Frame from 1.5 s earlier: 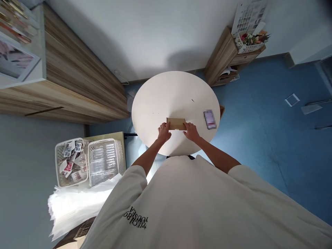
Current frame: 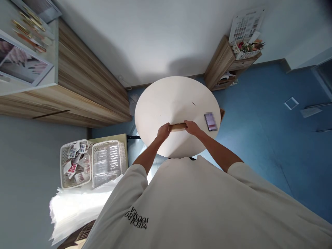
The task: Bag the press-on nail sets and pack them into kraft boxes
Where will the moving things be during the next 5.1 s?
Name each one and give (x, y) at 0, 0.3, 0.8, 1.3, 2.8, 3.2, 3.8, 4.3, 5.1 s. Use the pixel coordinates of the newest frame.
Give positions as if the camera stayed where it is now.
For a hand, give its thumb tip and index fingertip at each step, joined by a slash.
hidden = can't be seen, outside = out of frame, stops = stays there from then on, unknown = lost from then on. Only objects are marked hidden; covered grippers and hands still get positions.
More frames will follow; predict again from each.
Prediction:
left hand: (170, 131)/(170, 125) (169, 130)/(169, 125) (166, 129)/(167, 124) (166, 129)/(169, 124) (172, 136)/(171, 123) (172, 136)/(170, 123) (171, 141)/(170, 131) (172, 143)/(171, 131) (177, 140)/(178, 132)
right hand: (186, 127)/(184, 123) (186, 128)/(184, 122) (186, 128)/(184, 123) (186, 128)/(184, 123) (186, 130)/(184, 121) (182, 131)/(184, 122) (183, 136)/(182, 131) (182, 137)/(182, 131) (187, 137)/(187, 131)

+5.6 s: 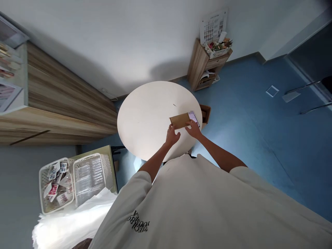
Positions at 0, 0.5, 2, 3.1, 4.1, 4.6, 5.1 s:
small kraft cardboard box: (180, 121) (213, 110) (213, 112) hidden hidden hidden hidden
clear plastic nail case: hidden hidden hidden hidden hidden (87, 172) (131, 143)
left hand: (178, 133)/(177, 125) (208, 121)/(208, 112) (186, 127)/(182, 118) (120, 181)/(117, 173) (89, 185)/(79, 182) (90, 177)/(81, 172) (133, 150)/(125, 141)
right hand: (186, 127)/(185, 123) (216, 117)/(215, 114) (195, 120)/(192, 117) (128, 165)/(123, 164) (92, 177)/(89, 177) (89, 170)/(90, 166) (134, 142)/(134, 138)

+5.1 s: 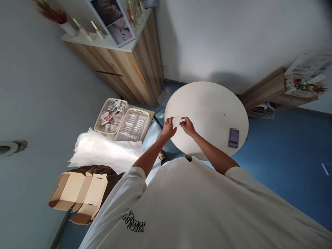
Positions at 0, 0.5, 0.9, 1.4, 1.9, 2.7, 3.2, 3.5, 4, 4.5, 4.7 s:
clear plastic nail case: (177, 122) (203, 134) (204, 132) stops
left hand: (175, 128)/(174, 118) (201, 139)/(199, 133) (201, 141)/(201, 137) (203, 139)/(202, 133) (202, 135)/(201, 130) (202, 130)/(201, 128) (202, 130)/(200, 127) (201, 134)/(199, 128) (200, 136)/(199, 130) (200, 135)/(200, 129) (197, 133)/(197, 128)
right hand: (180, 123)/(180, 119) (205, 137)/(206, 131) (208, 135)/(209, 132) (209, 136)/(206, 133) (209, 135)/(206, 132) (208, 131)/(205, 135) (208, 132)/(204, 130) (209, 131)/(205, 129) (209, 129)/(207, 126) (209, 135)/(207, 131) (210, 135)/(208, 131)

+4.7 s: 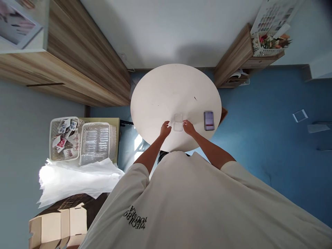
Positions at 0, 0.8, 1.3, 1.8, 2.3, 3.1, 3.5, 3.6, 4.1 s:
card of pink press-on nails: hidden hidden hidden hidden (73, 147) (96, 130) (147, 120) (158, 120) (179, 126)
left hand: (170, 128)/(170, 122) (141, 138)/(141, 133) (101, 151)/(102, 144) (75, 152)/(75, 146) (77, 150)/(80, 147) (88, 138)/(91, 134) (140, 126)/(144, 123) (152, 125)/(155, 122) (173, 130)/(172, 126)
right hand: (184, 125)/(182, 122) (153, 129)/(149, 129) (114, 143)/(111, 144) (92, 146)/(90, 146) (91, 145)/(89, 146) (103, 133)/(104, 132) (153, 124)/(153, 124) (164, 124)/(163, 124) (184, 130)/(183, 130)

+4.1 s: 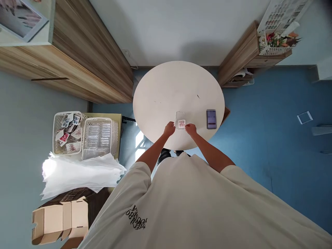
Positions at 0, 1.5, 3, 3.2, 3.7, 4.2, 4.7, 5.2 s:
left hand: (175, 128)/(174, 123) (175, 118)/(176, 111) (171, 130)/(175, 123) (167, 132)/(169, 124) (156, 134)/(156, 127) (125, 137)/(126, 129) (96, 140)/(96, 134) (95, 135)/(92, 132)
right hand: (186, 128)/(185, 128) (184, 113)/(183, 112) (182, 129)/(179, 125) (185, 129)/(181, 125) (175, 124)/(170, 122) (144, 130)/(139, 129) (116, 137)/(112, 136) (110, 136)/(105, 136)

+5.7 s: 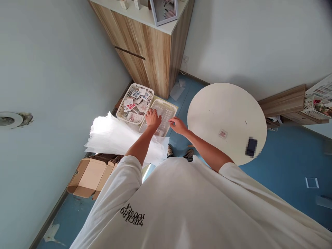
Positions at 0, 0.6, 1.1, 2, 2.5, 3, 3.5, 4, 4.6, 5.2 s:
white foam wrapping sheet: hidden (134, 138) (136, 139) (143, 122) (158, 112) (197, 114) (215, 126) (210, 124) (204, 124) (206, 124)
left hand: (160, 115)/(157, 111) (146, 120)/(148, 114) (138, 122)/(142, 116) (152, 118)/(150, 112) (165, 116)/(165, 110) (198, 118)/(200, 113) (214, 134)/(215, 130) (209, 135)/(210, 129) (205, 134)/(207, 128) (207, 133)/(210, 125)
right hand: (170, 124)/(167, 123) (152, 145)/(154, 141) (152, 128)/(152, 130) (159, 111)/(160, 116) (188, 100)/(188, 105) (226, 116)/(226, 119) (238, 128)/(239, 130) (230, 135)/(228, 134) (223, 137)/(222, 130) (227, 134)/(229, 133)

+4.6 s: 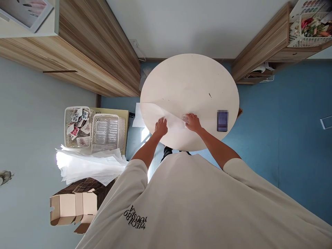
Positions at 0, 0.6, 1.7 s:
clear plastic nail case: (187, 118) (190, 117) (178, 120)
card of pink press-on nails: (187, 118) (190, 117) (178, 120)

